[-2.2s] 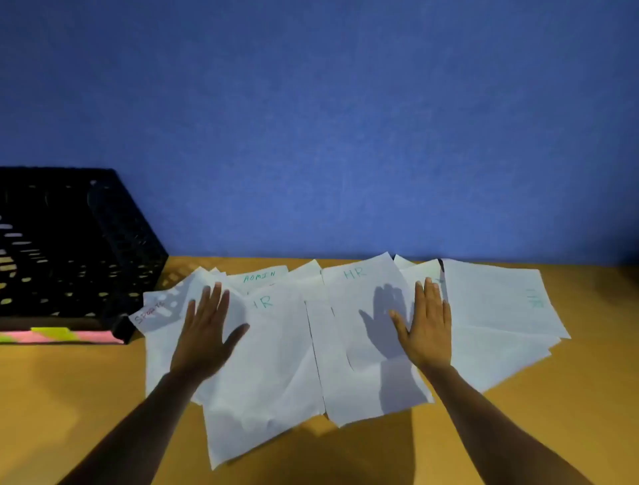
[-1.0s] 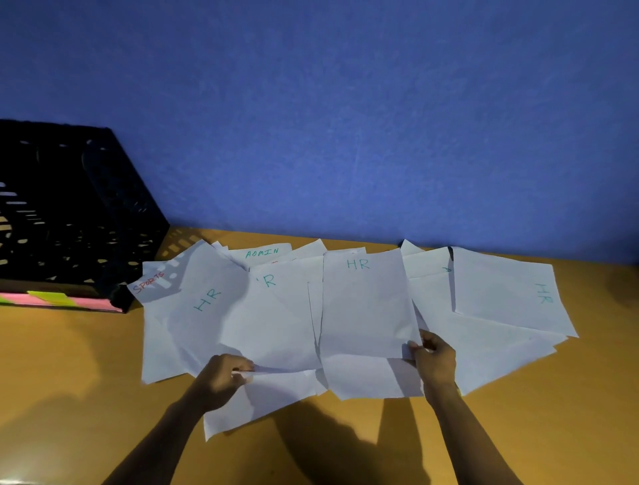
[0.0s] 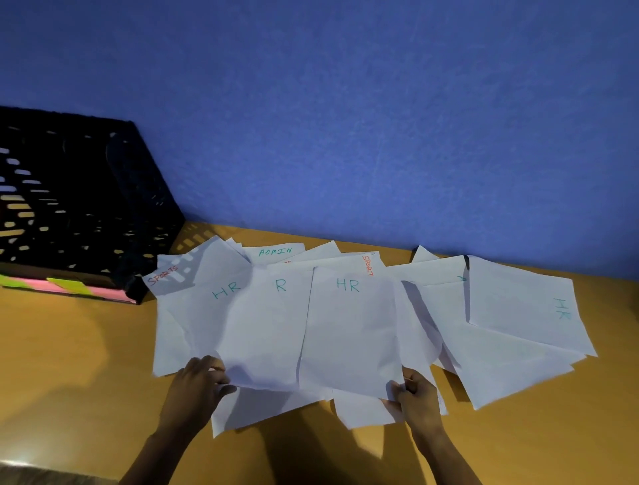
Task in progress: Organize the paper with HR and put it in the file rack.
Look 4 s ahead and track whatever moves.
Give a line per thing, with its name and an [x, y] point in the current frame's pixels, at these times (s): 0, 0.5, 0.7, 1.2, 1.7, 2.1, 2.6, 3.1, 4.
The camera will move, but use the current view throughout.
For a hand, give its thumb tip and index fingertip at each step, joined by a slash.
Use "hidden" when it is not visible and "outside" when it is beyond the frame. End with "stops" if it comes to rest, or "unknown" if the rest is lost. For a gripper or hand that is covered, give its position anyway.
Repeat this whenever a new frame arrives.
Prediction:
white sheet marked HR: [349, 335] [335, 332] [336, 336] hidden hidden hidden hidden hidden hidden
white sheet marked HR: [210, 315] [212, 315] [231, 297] [335, 348] [333, 358] [339, 356] [341, 359] hidden hidden
white sheet marked HR: [268, 330] [252, 336] [252, 336] [252, 336] [252, 336] [255, 336] [267, 287] [340, 384] [302, 364]
left hand: [229, 406]/[223, 396] [181, 362]/[185, 353] [195, 334]/[197, 320] [295, 393]/[302, 394] [247, 389]/[226, 379] [236, 370]/[224, 365] [253, 310]/[249, 302] [284, 380]/[281, 392] [256, 364]/[258, 361]
right hand: [395, 393]/[389, 379] [380, 385]/[375, 369] [382, 390]/[376, 373] [386, 388]/[371, 379] [371, 402]/[378, 401] [378, 403]/[380, 403] [375, 403]/[374, 402] [379, 417]/[374, 409] [342, 395]/[337, 375]

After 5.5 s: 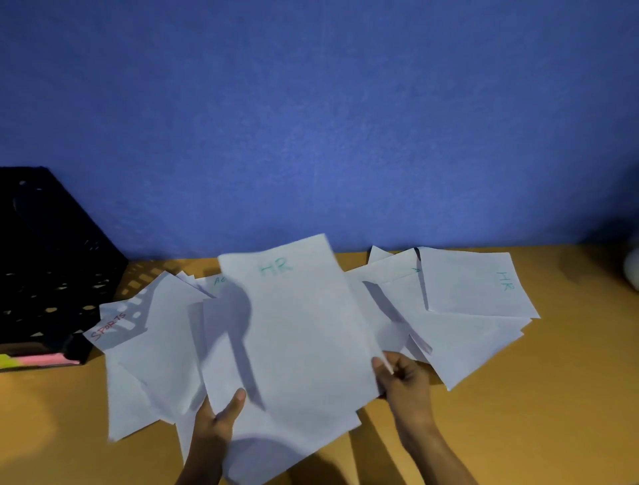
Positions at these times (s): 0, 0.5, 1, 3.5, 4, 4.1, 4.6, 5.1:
white sheet marked HR: [305, 330] [323, 357] [361, 346] hidden hidden hidden hidden hidden
white sheet marked HR: [474, 284] [474, 284] [474, 284] hidden [295, 382] [293, 381] [293, 380] [294, 372]
white sheet marked SPORTS: [454, 335] [454, 335] [454, 335] [454, 335] [454, 335] [454, 335] [454, 335] [460, 314]
left hand: [240, 397]/[230, 371] [250, 349]/[258, 350] [307, 350]/[300, 327] unknown
right hand: [377, 361]/[371, 370] [378, 385]/[378, 372] [391, 383]/[390, 362] unknown

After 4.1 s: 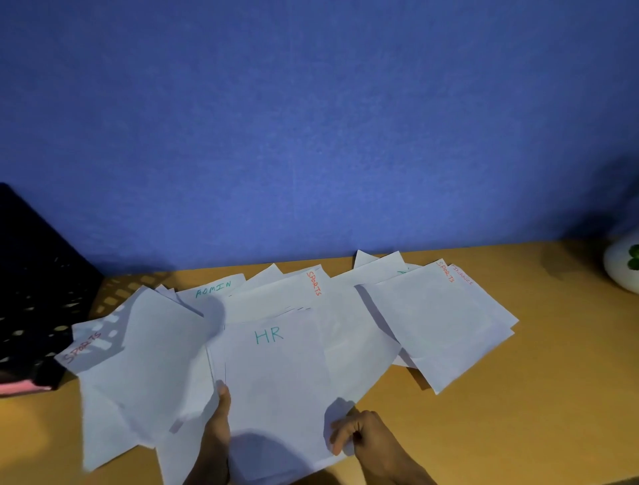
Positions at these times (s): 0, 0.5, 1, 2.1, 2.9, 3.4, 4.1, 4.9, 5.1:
white sheet marked HR: [280, 395] [279, 393] [282, 381] [293, 388] [271, 364] [234, 433] [200, 399] [155, 404] [129, 424]
white sheet marked SPORTS: [437, 323] [437, 323] [447, 314] [465, 330] [408, 322] stops
left hand: [247, 388]/[258, 386] [246, 409]/[235, 390] [256, 400]/[235, 402] [254, 414]/[252, 396] [231, 406]/[223, 380] [202, 414]/[190, 389] [188, 391]/[153, 374] [85, 416]/[101, 407] [52, 435]/[71, 426]
right hand: [347, 437]/[329, 446] [368, 370]/[359, 354] [437, 349]/[445, 358] [472, 370]/[499, 376] [300, 382]/[307, 360] [282, 395]/[283, 392] [241, 384]/[248, 382] [205, 397]/[212, 379] [191, 404]/[195, 394]

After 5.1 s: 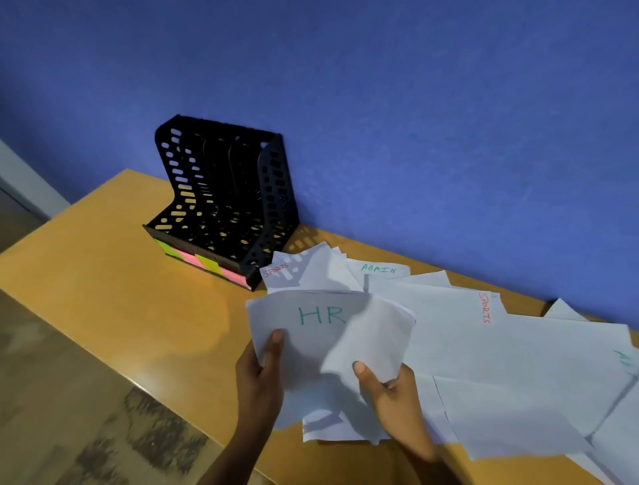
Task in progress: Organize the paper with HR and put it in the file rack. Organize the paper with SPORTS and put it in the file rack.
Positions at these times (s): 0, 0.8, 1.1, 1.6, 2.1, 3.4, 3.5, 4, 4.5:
white sheet marked HR: [327, 355] [199, 270] [170, 197] [152, 153] [195, 175] [184, 199] stops
white sheet marked SPORTS: [312, 275] [312, 275] [312, 275] [312, 275] [312, 275] [312, 275] [306, 288] [326, 268] [322, 295]
left hand: [278, 330]/[288, 331] [144, 271]/[145, 251] [72, 211]/[90, 207] [87, 144]/[102, 138] [151, 163]/[163, 163] [260, 333]/[258, 325] [263, 334]/[260, 324] [252, 336]/[255, 317] [300, 349]/[294, 339]
right hand: [357, 364]/[363, 358] [143, 294]/[140, 266] [115, 282]/[89, 222] [210, 284]/[213, 246] [215, 288]/[217, 249] [296, 338]/[307, 317] [298, 336]/[308, 318] [322, 324]/[338, 308] [330, 352]/[341, 330]

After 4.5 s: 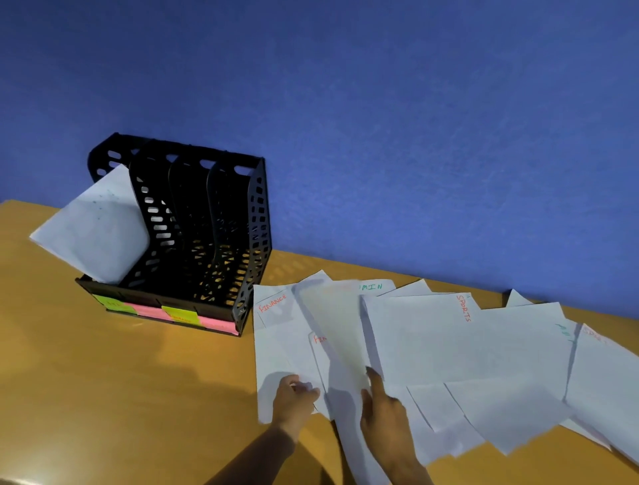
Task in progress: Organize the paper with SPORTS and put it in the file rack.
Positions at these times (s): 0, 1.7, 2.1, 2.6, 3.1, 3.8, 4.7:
white sheet marked SPORTS: [341, 330] [349, 340] [356, 364] [370, 373] hidden hidden hidden
white sheet marked SPORTS: [424, 338] [424, 338] [424, 337] [417, 330] [427, 391] [447, 409] [454, 408]
white sheet marked SPORTS: [607, 385] [607, 385] [607, 385] [607, 385] [607, 385] [607, 385] [575, 373]
left hand: [319, 392]/[307, 382] [355, 373]/[331, 356] [331, 378]/[328, 366] [332, 370]/[331, 359] [387, 360]/[390, 368] [420, 396]/[419, 384] [430, 392]/[416, 352]
right hand: [361, 389]/[365, 362] [353, 406]/[340, 394] [409, 372]/[397, 383] [417, 396]/[423, 386] [501, 467]/[490, 451] [562, 446]/[555, 433] [595, 430]/[592, 411]

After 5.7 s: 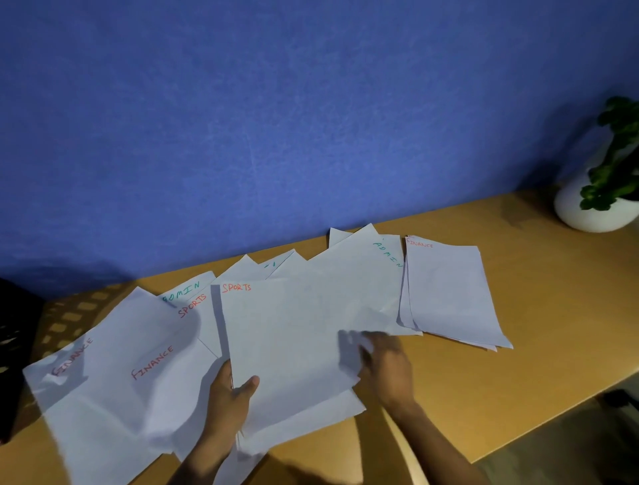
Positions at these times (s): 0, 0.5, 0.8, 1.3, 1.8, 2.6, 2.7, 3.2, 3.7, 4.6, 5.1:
white sheet marked SPORTS: [295, 358] [288, 360] [285, 365] [269, 368] [241, 381] [206, 445] [198, 450] [159, 461] outside outside outside
white sheets marked FINANCE: [454, 292] [453, 290] [430, 282] [373, 322] stops
left hand: [257, 375]/[247, 359] [255, 383]/[245, 364] [254, 386]/[245, 367] [236, 389]/[223, 372] [197, 417]/[163, 372] [130, 462]/outside [121, 467]/outside outside outside/[48, 483] outside/[35, 483] outside/[51, 480]
right hand: [361, 356]/[358, 338] [446, 331]/[437, 323] [436, 331]/[427, 326] [359, 375]/[369, 381] [304, 362]/[306, 349] [248, 440]/[252, 420] [241, 441]/[244, 420] [209, 461]/[206, 436] [171, 477]/[174, 454] [310, 399]/[316, 375] [335, 399]/[330, 385]

